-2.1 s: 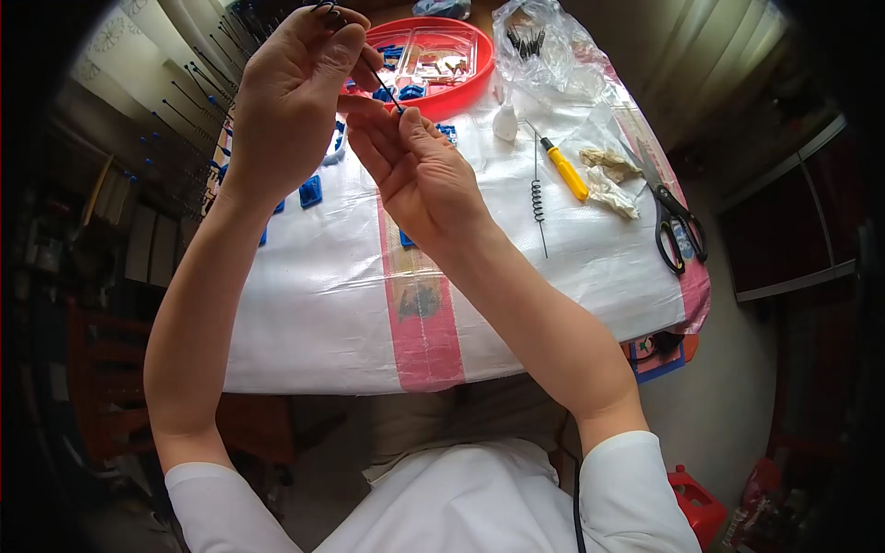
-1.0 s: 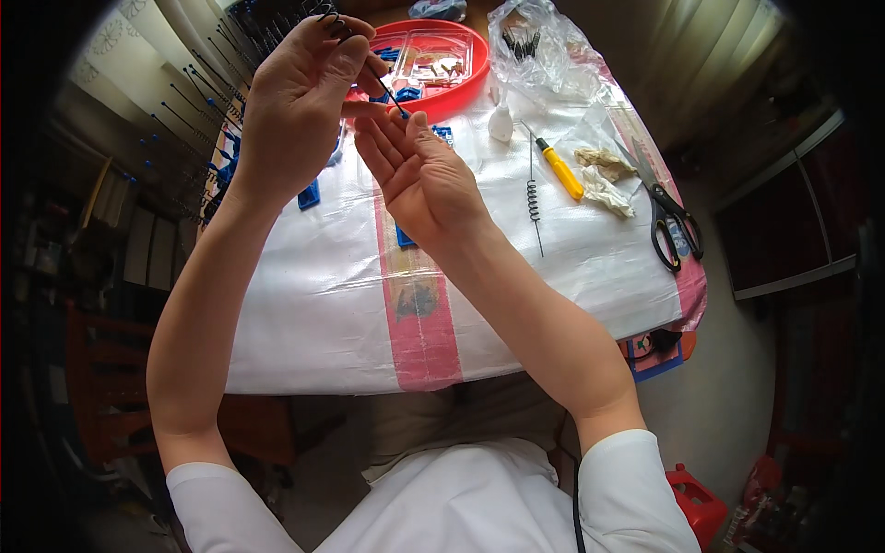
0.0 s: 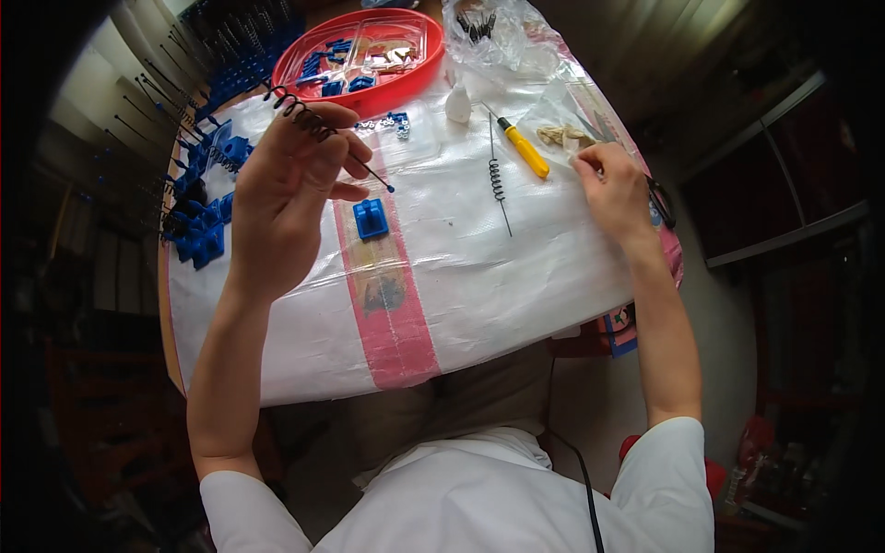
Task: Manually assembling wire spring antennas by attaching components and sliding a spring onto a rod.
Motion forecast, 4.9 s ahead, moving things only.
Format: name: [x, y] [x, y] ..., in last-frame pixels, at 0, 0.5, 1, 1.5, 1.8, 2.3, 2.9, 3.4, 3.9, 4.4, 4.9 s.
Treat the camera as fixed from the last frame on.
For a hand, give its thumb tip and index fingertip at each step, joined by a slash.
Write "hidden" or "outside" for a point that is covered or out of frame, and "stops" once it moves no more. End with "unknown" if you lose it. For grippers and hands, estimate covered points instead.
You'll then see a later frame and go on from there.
black coiled wire antenna with blue tip: [310, 119] [348, 123] [349, 121] [352, 120] [350, 122] [340, 128] [365, 142] [219, 145] [222, 172] [217, 186] [218, 183]
crumpled white tissue: [581, 165] [432, 184] [427, 191] [420, 206] [419, 206] [439, 189] [440, 197] [600, 154] [415, 144] [337, 197] [354, 164]
left hand: [338, 143]/[354, 117] [379, 156]/[388, 129] [381, 153]/[386, 125] [385, 155]/[386, 135] [381, 158]/[386, 133] [365, 156]/[378, 122] [379, 164]/[402, 143] [244, 154]/[251, 135] [233, 186]/[244, 167] [230, 198]/[237, 177] [230, 195]/[237, 174]
right hand: [578, 162]/[583, 159] [451, 177]/[455, 178] [441, 184]/[450, 187] [430, 198]/[445, 201] [431, 193]/[445, 199] [459, 171]/[460, 177] [453, 170]/[458, 175] [611, 159]/[613, 148] [455, 143]/[440, 129] [360, 188]/[347, 187] [379, 156]/[366, 155]

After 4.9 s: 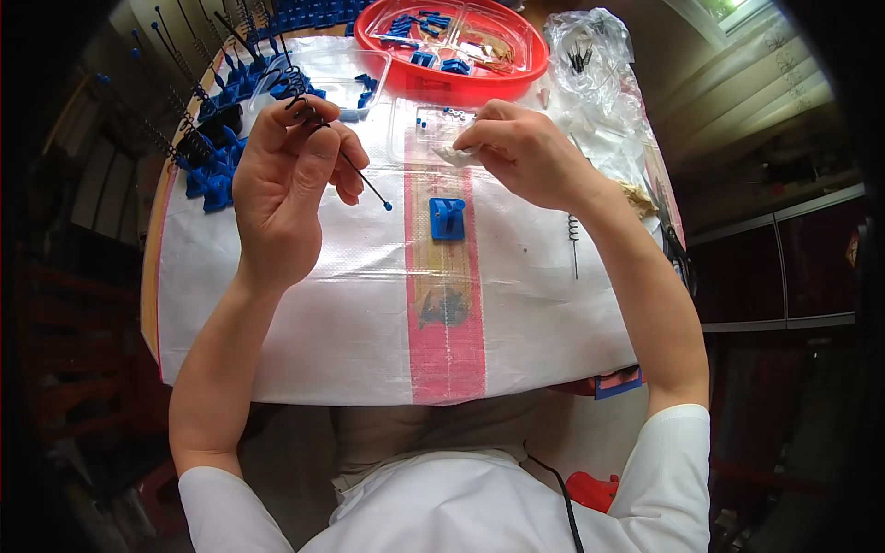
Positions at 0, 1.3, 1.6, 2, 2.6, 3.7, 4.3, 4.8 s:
black coiled wire antenna with blue tip: [307, 113] [318, 123] [330, 130] [312, 116] [323, 119] [373, 125] [379, 130] [383, 132]
crumpled white tissue: [460, 155] [667, 222] [636, 228] [637, 232] [641, 240] stops
left hand: [322, 135]/[334, 112] [328, 143]/[350, 122] [338, 135]/[360, 115] [329, 132]/[350, 117] [339, 138]/[363, 119] [384, 156]/[389, 142] [388, 165]/[392, 150] [393, 169]/[398, 155]
right hand: [473, 153]/[461, 148] [675, 217]/[664, 212] [649, 226]/[650, 215] [617, 193]/[619, 179] [487, 210]/[490, 194] [508, 167]/[508, 157] stops

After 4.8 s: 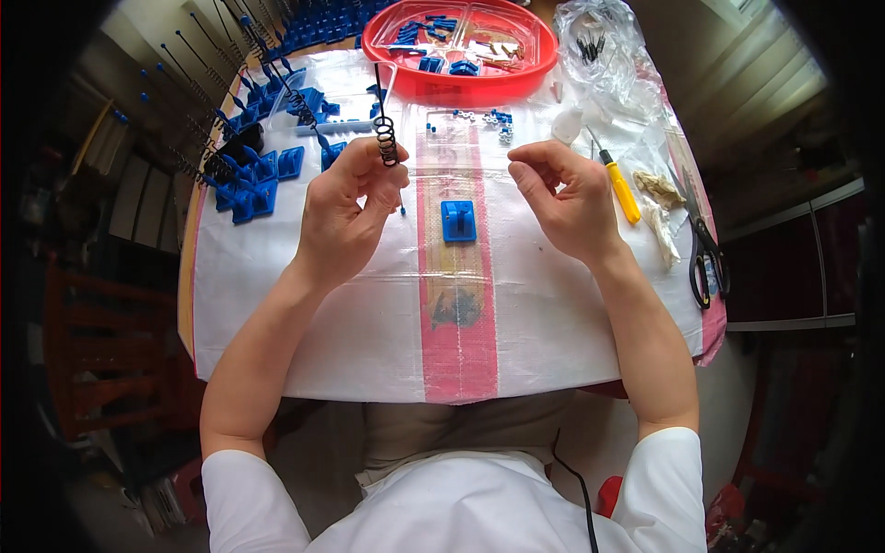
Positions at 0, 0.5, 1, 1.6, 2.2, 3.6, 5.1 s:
black coiled wire antenna with blue tip: [386, 141] [387, 142] [363, 135] [351, 152] [463, 161] [397, 136] [404, 133]
left hand: [398, 175]/[403, 162] [398, 174]/[403, 160] [380, 163]/[385, 148] [363, 155]/[385, 141] [466, 157]/[482, 187] [399, 148]/[412, 133] [424, 155]/[431, 128]
right hand: [515, 169]/[516, 159] [515, 170]/[514, 161] [517, 167]/[518, 156] [518, 165]/[519, 150] [497, 199]/[497, 174] [501, 180]/[505, 173] [473, 228]/[479, 195]

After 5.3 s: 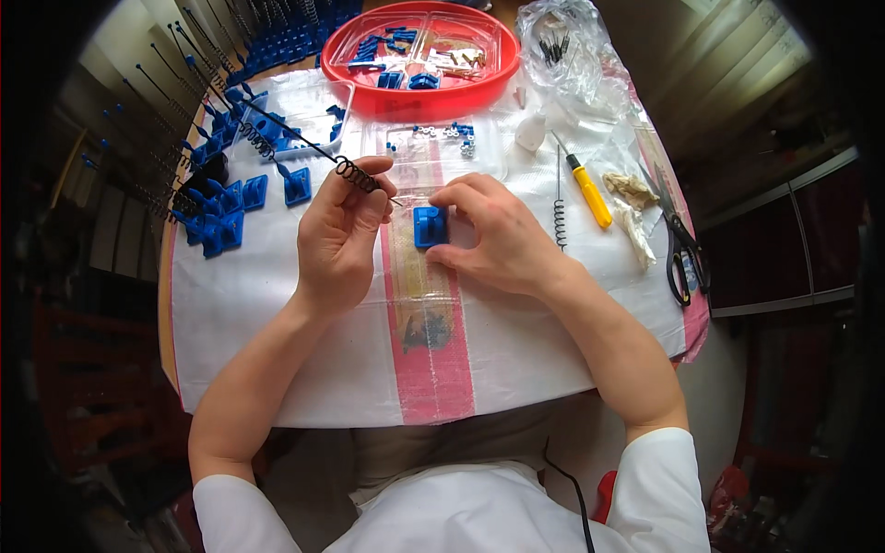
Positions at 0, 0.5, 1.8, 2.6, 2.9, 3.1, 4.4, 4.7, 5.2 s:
black coiled wire antenna with blue tip: [357, 174] [350, 178] [366, 173] [359, 170] [369, 187] [370, 206] [382, 224] [386, 227] [413, 162]
left hand: [381, 195]/[388, 165] [375, 200]/[384, 170] [374, 208]/[377, 171] [359, 185]/[367, 164] [365, 213]/[370, 190] [365, 231]/[363, 206] [362, 241]/[351, 209] [366, 242]/[352, 209] [366, 249]/[346, 208]
right hand: [442, 245]/[441, 201] [475, 196]/[473, 188] [454, 207]/[463, 210] [460, 202]/[469, 207] [461, 194]/[471, 201] [461, 194]/[471, 202] [549, 113]/[561, 116] [531, 101]/[551, 102] [534, 97]/[543, 107]

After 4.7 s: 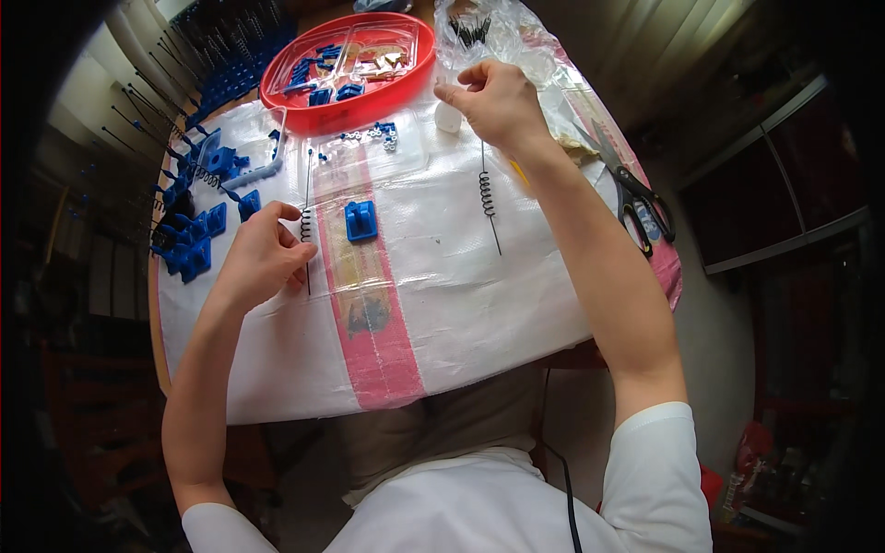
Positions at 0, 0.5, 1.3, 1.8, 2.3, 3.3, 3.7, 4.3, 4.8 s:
black coiled wire antenna with blue tip: [306, 225] [321, 167] stops
crumpled white tissue: [573, 187] [573, 187] [573, 187] [573, 187] [569, 183] [494, 96] [498, 105] [579, 73] [561, 174]
small white glue bottle: [448, 113] [450, 125] [453, 189] [451, 179] [458, 171] [455, 173] [459, 174] [448, 190] [456, 184]
left hand: [311, 246]/[299, 219] [311, 252]/[292, 219] [455, 68]/[451, 66] [460, 75]/[460, 78] [477, 96]/[473, 95] [482, 99]/[488, 97] [486, 106]/[496, 103] [483, 100]/[485, 107] [486, 106]/[489, 108]
right hand: [440, 86]/[466, 83] [439, 81]/[453, 89] [442, 133]/[456, 137] [434, 137]/[455, 140] [578, 178]/[585, 176] [508, 102]/[488, 80] [508, 112]/[507, 98] [583, 85]/[584, 80] [572, 141]/[576, 132]

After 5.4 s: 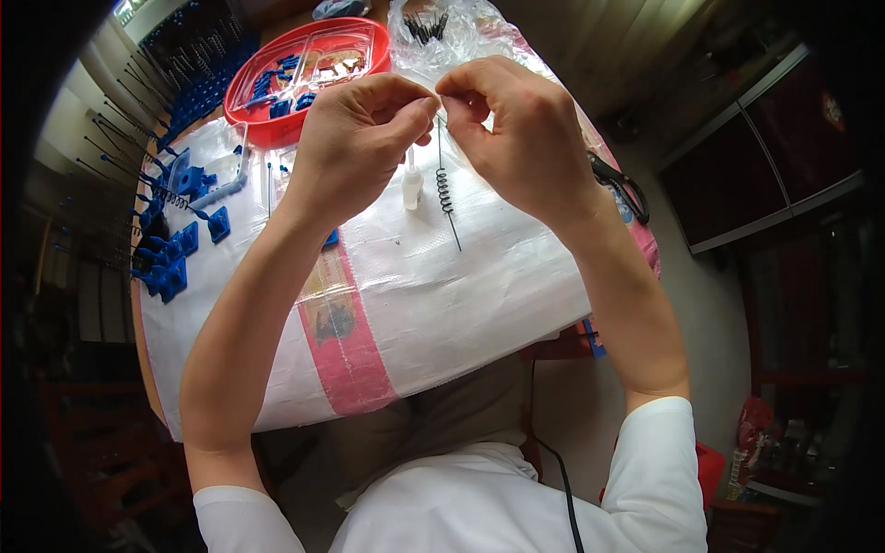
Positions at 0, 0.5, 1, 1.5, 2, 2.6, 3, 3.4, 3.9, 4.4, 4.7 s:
small white glue bottle: [412, 187] [413, 187] [411, 186] [419, 186] [416, 186] [414, 188] [411, 187] [409, 187] [403, 189] [423, 160] [415, 128]
black-handled scissors: [614, 184] [614, 184] [598, 169] [603, 157] [471, 144] [467, 145] [512, 136] [593, 156] [582, 164] stops
left hand: [432, 106]/[439, 105] [426, 100]/[433, 97] [422, 91]/[424, 94] [426, 95]/[427, 97] [420, 94]/[432, 94] [428, 96]/[432, 99] [426, 94]/[429, 98] [428, 103]/[425, 102] [403, 99]/[404, 102] [380, 92]/[378, 84] [273, 143]/[273, 120]
right hand: [453, 103]/[455, 94] [601, 134]/[607, 134] [616, 197]/[631, 195] [557, 175]/[594, 186] [451, 204]/[507, 182] [444, 204]/[503, 189] [482, 174]/[532, 184] [594, 180]/[621, 182] [441, 196]/[480, 157] [419, 163]/[444, 160] [417, 130]/[440, 124]

